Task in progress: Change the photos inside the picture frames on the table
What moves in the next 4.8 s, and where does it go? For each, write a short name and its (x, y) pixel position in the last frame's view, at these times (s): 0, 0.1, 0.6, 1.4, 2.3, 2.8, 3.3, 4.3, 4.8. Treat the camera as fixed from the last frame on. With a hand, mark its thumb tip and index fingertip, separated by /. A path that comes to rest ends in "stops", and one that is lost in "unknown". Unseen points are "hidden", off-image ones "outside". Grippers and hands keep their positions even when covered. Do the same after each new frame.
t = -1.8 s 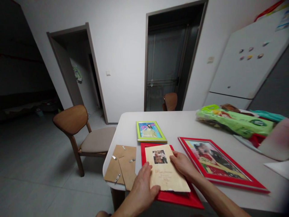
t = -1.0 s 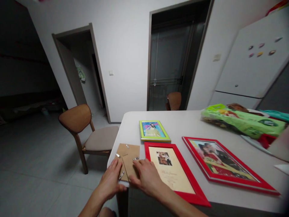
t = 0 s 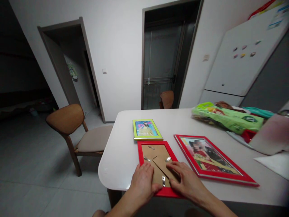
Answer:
red picture frame: (160, 166) (158, 165) (160, 165) (158, 164) (158, 166) (160, 167) (178, 158) (208, 153) (209, 154)
brown backing board with stand: (158, 164) (157, 164) (158, 163) (156, 162) (155, 166) (158, 167) (177, 156) hidden hidden
left hand: (162, 189)/(155, 168) (160, 187)/(155, 169) (162, 202)/(155, 171) (161, 202)/(155, 174) (158, 204)/(153, 182) (164, 208)/(157, 180) (181, 189)/(175, 182) (195, 165)/(185, 151) (143, 141)/(141, 140)
right hand: (172, 178)/(165, 166) (170, 176)/(164, 166) (169, 161)/(166, 157) (167, 188)/(159, 184) (151, 150)/(149, 148) (152, 142)/(154, 146) (180, 165)/(169, 164) (222, 148)/(216, 143) (150, 141)/(146, 134)

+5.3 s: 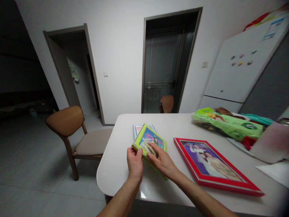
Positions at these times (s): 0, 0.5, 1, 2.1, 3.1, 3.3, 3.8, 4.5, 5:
lime green picture frame: (151, 146) (158, 171) (155, 174) (152, 172) (153, 174) (153, 174) (153, 175) (155, 175) (158, 178)
brown backing board with stand: hidden (158, 169) (155, 172) (150, 168) (151, 172) (150, 173) (151, 174) (151, 173) (128, 163)
yellow-dress photo with cream paper insert: (151, 144) hidden hidden hidden hidden hidden hidden hidden (156, 174)
left hand: (140, 148)/(137, 146) (170, 208)/(180, 199) (177, 211)/(181, 202) (136, 176)/(135, 160) (136, 178)/(135, 161) (136, 178)/(135, 161) (136, 178)/(135, 161) (139, 175)/(135, 161) (121, 158)/(123, 159)
right hand: (148, 153)/(147, 143) (173, 162)/(170, 151) (171, 172)/(166, 163) (156, 192)/(151, 193) (138, 168)/(138, 173) (141, 161)/(141, 164) (146, 154)/(144, 153) (157, 177)/(153, 170) (153, 161)/(152, 153)

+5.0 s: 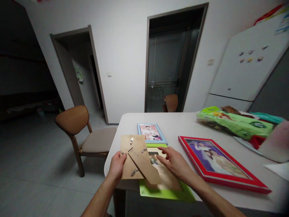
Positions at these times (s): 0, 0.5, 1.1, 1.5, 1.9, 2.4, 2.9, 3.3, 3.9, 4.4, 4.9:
brown backing board with stand: (135, 157) (124, 164) (122, 164) (122, 164) (122, 164) (122, 164) (122, 164) (122, 164) (122, 164) (123, 165) (164, 167)
yellow-dress photo with cream paper insert: (163, 170) (163, 170) (155, 157) (139, 163) (142, 166) (144, 163) (153, 153) (168, 167) (164, 168) (166, 167) hidden
left hand: (128, 153)/(129, 154) (116, 160)/(114, 155) (174, 164)/(160, 143) (127, 160)/(126, 147) (126, 165)/(126, 153) (147, 187)/(146, 163) (145, 156)/(145, 151) (153, 178)/(149, 162) (147, 193)/(144, 167) (116, 188)/(118, 167) (164, 194)/(159, 170)
right hand: (159, 157)/(157, 149) (173, 162)/(171, 153) (168, 153)/(173, 141) (178, 158)/(178, 149) (177, 160)/(176, 152) (149, 158)/(145, 155) (162, 153)/(157, 150) (174, 156)/(167, 151) (168, 157)/(170, 156) (129, 181)/(126, 165) (181, 181)/(170, 169)

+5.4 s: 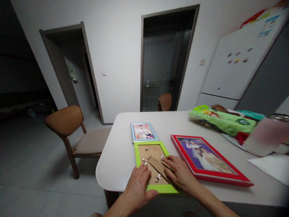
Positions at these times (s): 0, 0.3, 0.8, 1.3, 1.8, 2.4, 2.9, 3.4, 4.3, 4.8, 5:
lime green picture frame: (156, 165) (156, 165) (155, 165) (155, 166) (156, 166) (154, 167) (155, 164) (164, 151) (203, 151) (202, 152) (204, 153)
brown backing board with stand: (154, 163) (153, 162) (151, 162) (149, 163) (149, 161) (145, 162) (181, 165) hidden hidden hidden hidden
yellow-dress photo with cream paper insert: hidden hidden hidden hidden hidden hidden hidden (165, 153) (202, 150) (200, 150) (203, 152)
left hand: (156, 195)/(152, 175) (158, 200)/(151, 175) (156, 201)/(151, 178) (155, 203)/(151, 182) (156, 203)/(150, 178) (153, 202)/(149, 179) (150, 191)/(151, 176) (163, 169)/(158, 167) (206, 169)/(197, 166) (151, 144)/(148, 136) (150, 154)/(147, 145)
right hand: (165, 168)/(160, 161) (164, 161)/(163, 160) (151, 164)/(146, 163) (147, 158)/(144, 157) (146, 145)/(148, 146) (153, 164)/(152, 168) (167, 185)/(157, 176) (171, 165)/(161, 168) (222, 146)/(221, 146) (199, 146)/(195, 139) (169, 160)/(164, 150)

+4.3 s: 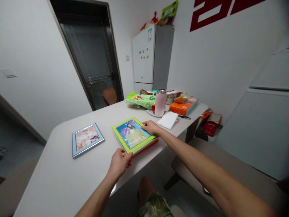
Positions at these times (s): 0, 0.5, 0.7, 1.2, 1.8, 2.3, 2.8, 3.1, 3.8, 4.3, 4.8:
light blue picture frame: (87, 139) (85, 140) (86, 144) (91, 180) (82, 176) (89, 179) (91, 178) (92, 177) (96, 176) (94, 175) (92, 178)
brown backing board with stand: hidden hidden hidden hidden (71, 181) (79, 184) (81, 182) (82, 181) (85, 180) (84, 180) (80, 181)
left hand: (132, 151)/(128, 152) (91, 153)/(87, 146) (91, 166)/(87, 157) (101, 206)/(108, 187) (59, 213)/(49, 199) outside/(76, 205) outside/(77, 198) outside/(78, 198) outside/(78, 198) outside/(77, 198) (76, 209)/(73, 192)
right hand: (141, 125)/(141, 125) (126, 133)/(124, 128) (104, 163)/(100, 155) (106, 168)/(103, 159) (84, 191)/(77, 182) (88, 202)/(81, 204) (71, 189)/(73, 188) (74, 183)/(77, 182) (92, 160)/(87, 157) (97, 160)/(96, 164) (94, 176)/(92, 170)

